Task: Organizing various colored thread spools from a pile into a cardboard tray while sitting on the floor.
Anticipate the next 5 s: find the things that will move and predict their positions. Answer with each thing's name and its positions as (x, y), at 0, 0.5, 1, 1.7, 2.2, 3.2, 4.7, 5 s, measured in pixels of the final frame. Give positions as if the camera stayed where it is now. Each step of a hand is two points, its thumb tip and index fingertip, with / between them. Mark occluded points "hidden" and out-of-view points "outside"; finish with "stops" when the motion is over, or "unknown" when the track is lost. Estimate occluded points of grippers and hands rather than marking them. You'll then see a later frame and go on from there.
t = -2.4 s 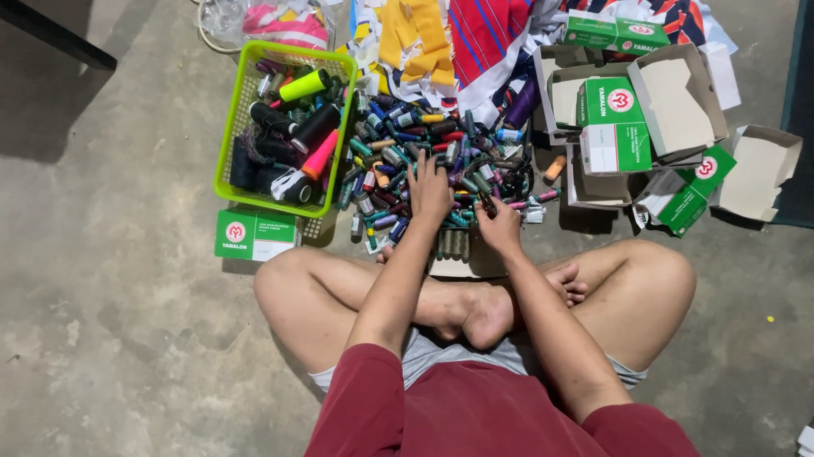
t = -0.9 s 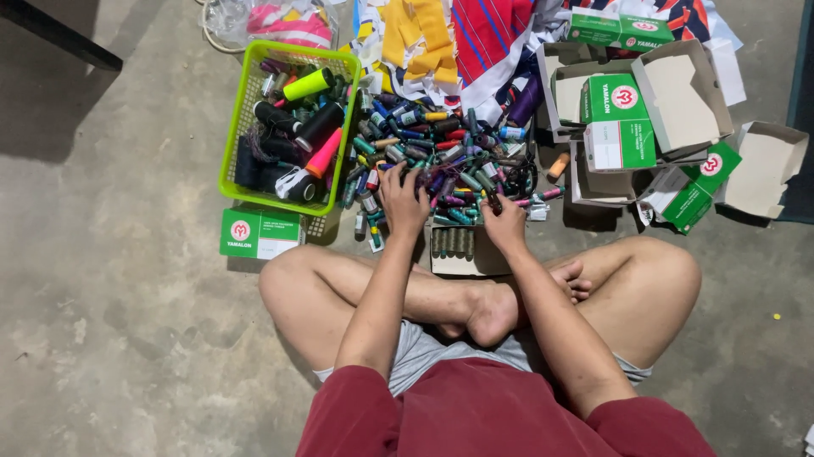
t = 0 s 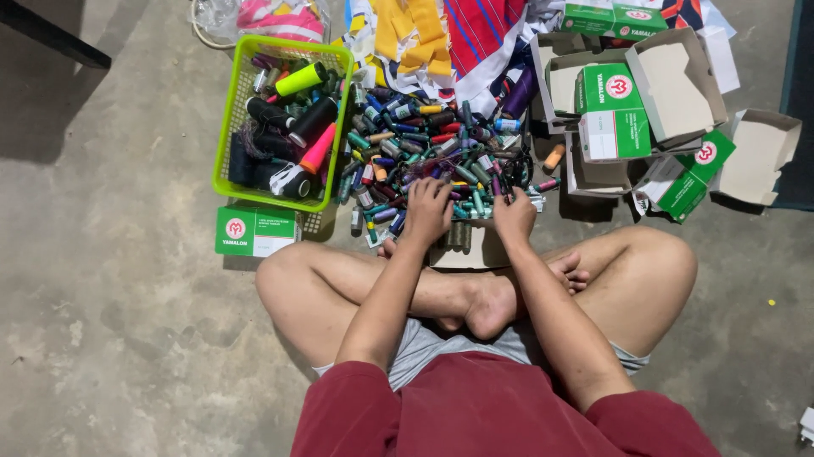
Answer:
black thread snips: (505, 189) (509, 191) (533, 184) (485, 204) (489, 196) (489, 194) (492, 201) (493, 204)
left hand: (451, 203)/(451, 188) (442, 192)/(445, 182) (433, 189)/(433, 179) (461, 206)/(458, 201) (424, 180)/(411, 160) (427, 134)/(434, 114) (397, 214)/(393, 203) (408, 220)/(407, 213)
right hand: (504, 196)/(508, 191) (504, 191)/(503, 196) (525, 187)/(533, 184) (478, 207)/(486, 213) (478, 200)/(484, 189) (479, 197)/(479, 193) (482, 206)/(484, 204) (483, 210)/(484, 207)

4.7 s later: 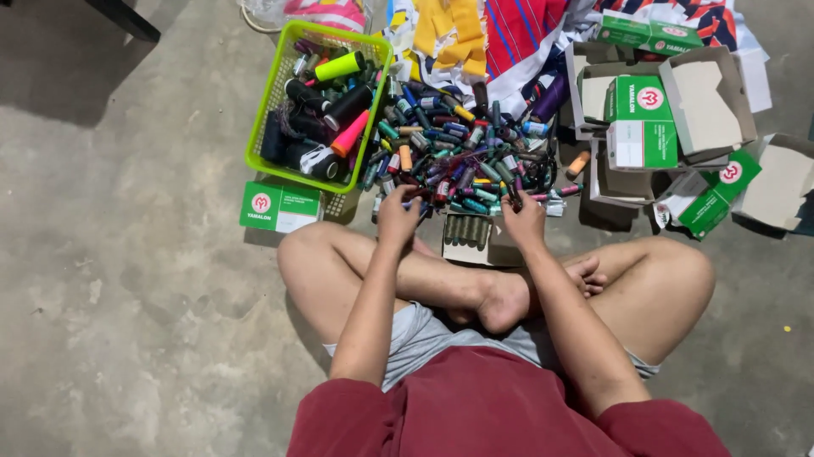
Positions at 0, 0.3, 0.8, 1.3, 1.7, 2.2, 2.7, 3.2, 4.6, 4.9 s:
black thread snips: (514, 197) (515, 200) (514, 204) (515, 200) (515, 200) (510, 206) (512, 240) (528, 250) (536, 221) (538, 221)
olive green thread spool: hidden hidden hidden hidden hidden (471, 204) (482, 233) (494, 237) (509, 204) (513, 205)
left hand: (420, 200)/(417, 189) (430, 207)/(429, 201) (434, 209)/(434, 203) (392, 143)/(379, 132) (397, 145)/(391, 138) (460, 206)/(463, 193) (469, 236)/(470, 210) (481, 230)/(486, 228) (483, 254)/(480, 256) (475, 183)/(478, 183)
right hand: (503, 201)/(505, 199) (505, 205)/(506, 202) (506, 207)/(505, 203) (504, 203)/(504, 200) (504, 204)/(504, 201) (497, 206)/(495, 204) (492, 237)/(492, 232) (500, 247)/(509, 233) (513, 212)/(523, 204) (516, 213)/(526, 205)

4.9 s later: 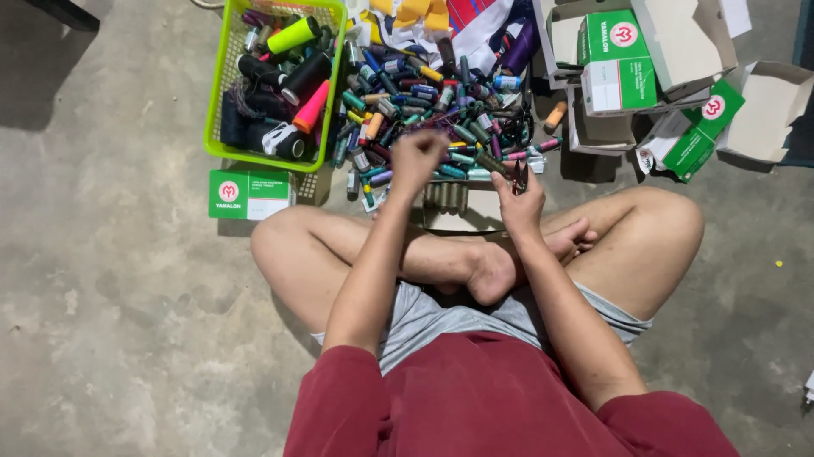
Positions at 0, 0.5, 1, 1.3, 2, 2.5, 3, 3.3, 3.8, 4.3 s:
black thread snips: (519, 178) (518, 175) (491, 189) (487, 189) (498, 185) (486, 190) (485, 192) (487, 193) (479, 178) (492, 177)
olive green thread spool: (491, 164) (489, 164) (468, 180) (466, 182) (472, 174) (459, 178) stops
left hand: (449, 143)/(452, 144) (453, 189)/(456, 167) (462, 179)/(465, 171) (458, 175)/(459, 173) (435, 164)/(440, 171) (461, 182)/(448, 163) (465, 191)/(467, 168) (466, 192)/(468, 170) (461, 185)/(461, 165) (463, 195)/(465, 169)
right hand: (495, 171)/(505, 162) (493, 170)/(503, 161) (468, 192)/(470, 175) (467, 193)/(466, 175) (481, 182)/(482, 168) (472, 183)/(471, 177) (472, 188)/(470, 181) (473, 191)/(471, 180) (488, 169)/(474, 186) (472, 176)/(471, 166)

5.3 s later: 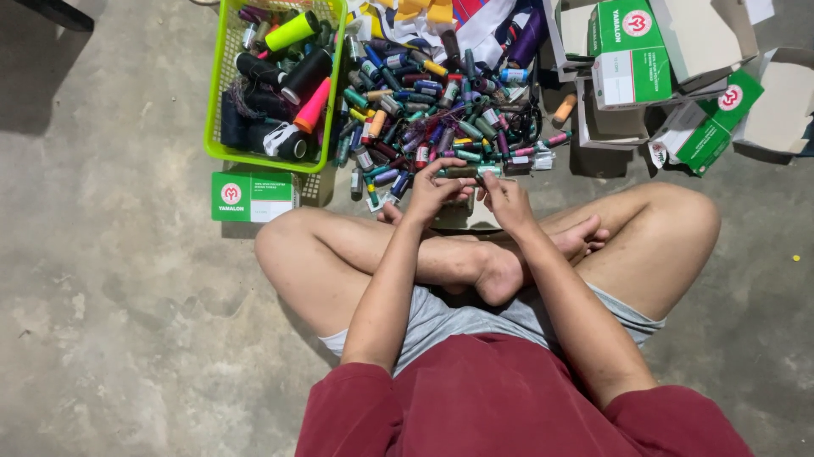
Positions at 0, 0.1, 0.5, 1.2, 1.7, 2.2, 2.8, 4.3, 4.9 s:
black thread snips: (482, 189) (480, 190) (480, 189) (478, 188) (478, 188) (477, 189) (500, 177) stops
right hand: (487, 169)/(482, 203) (484, 170)/(479, 203) (479, 173)/(481, 205) (477, 176)/(482, 204) (475, 178)/(483, 203) (476, 178)/(483, 204) (476, 179)/(480, 164) stops

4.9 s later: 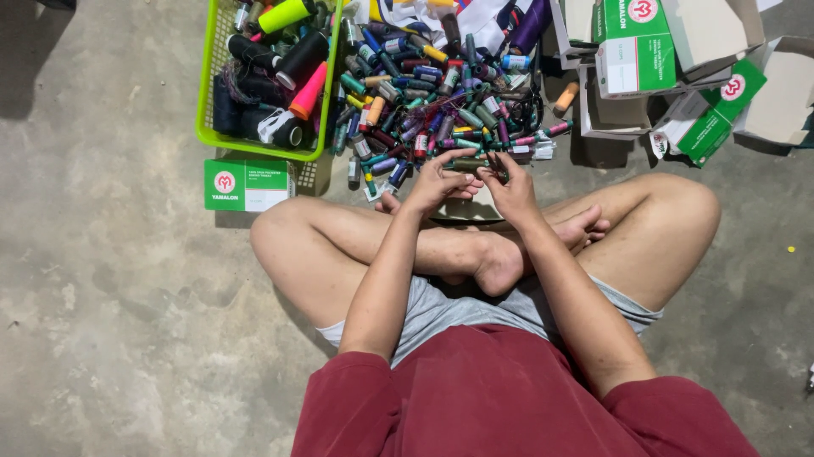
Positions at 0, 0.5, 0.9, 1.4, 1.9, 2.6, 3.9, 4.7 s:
black thread snips: (497, 168) (499, 167) (499, 166) (498, 165) (481, 174) (480, 176) (481, 178) (502, 163)
right hand: (483, 169)/(483, 155) (485, 168)/(485, 152) (482, 167)/(484, 151) (483, 165)/(489, 152) (484, 161)/(477, 194) (481, 164)/(479, 196) (478, 169)/(481, 195) (483, 163)/(481, 155)

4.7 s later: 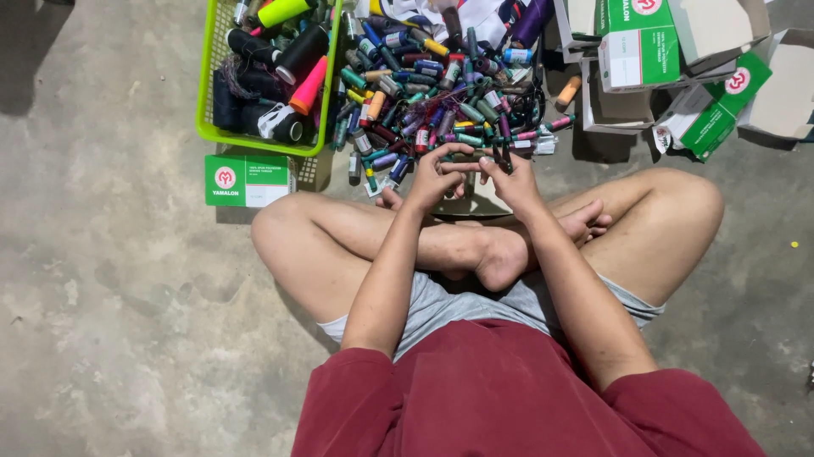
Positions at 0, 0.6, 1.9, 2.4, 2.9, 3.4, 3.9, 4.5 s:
black thread snips: (502, 157) (499, 159) (505, 155) (501, 159) (499, 160) (501, 158) (489, 168) (485, 172)
left hand: (460, 177)/(472, 150) (467, 166)/(470, 149) (471, 161)/(457, 143) (475, 171)/(470, 142) (474, 169)/(471, 142) (469, 170)/(466, 143) (465, 169)/(465, 144) (467, 173)/(471, 148)
right hand: (483, 158)/(481, 150) (479, 157)/(476, 148) (490, 157)/(489, 142) (486, 161)/(485, 144) (488, 163)/(485, 147) (486, 164)/(489, 144) (493, 151)/(479, 187) (484, 154)/(487, 188)

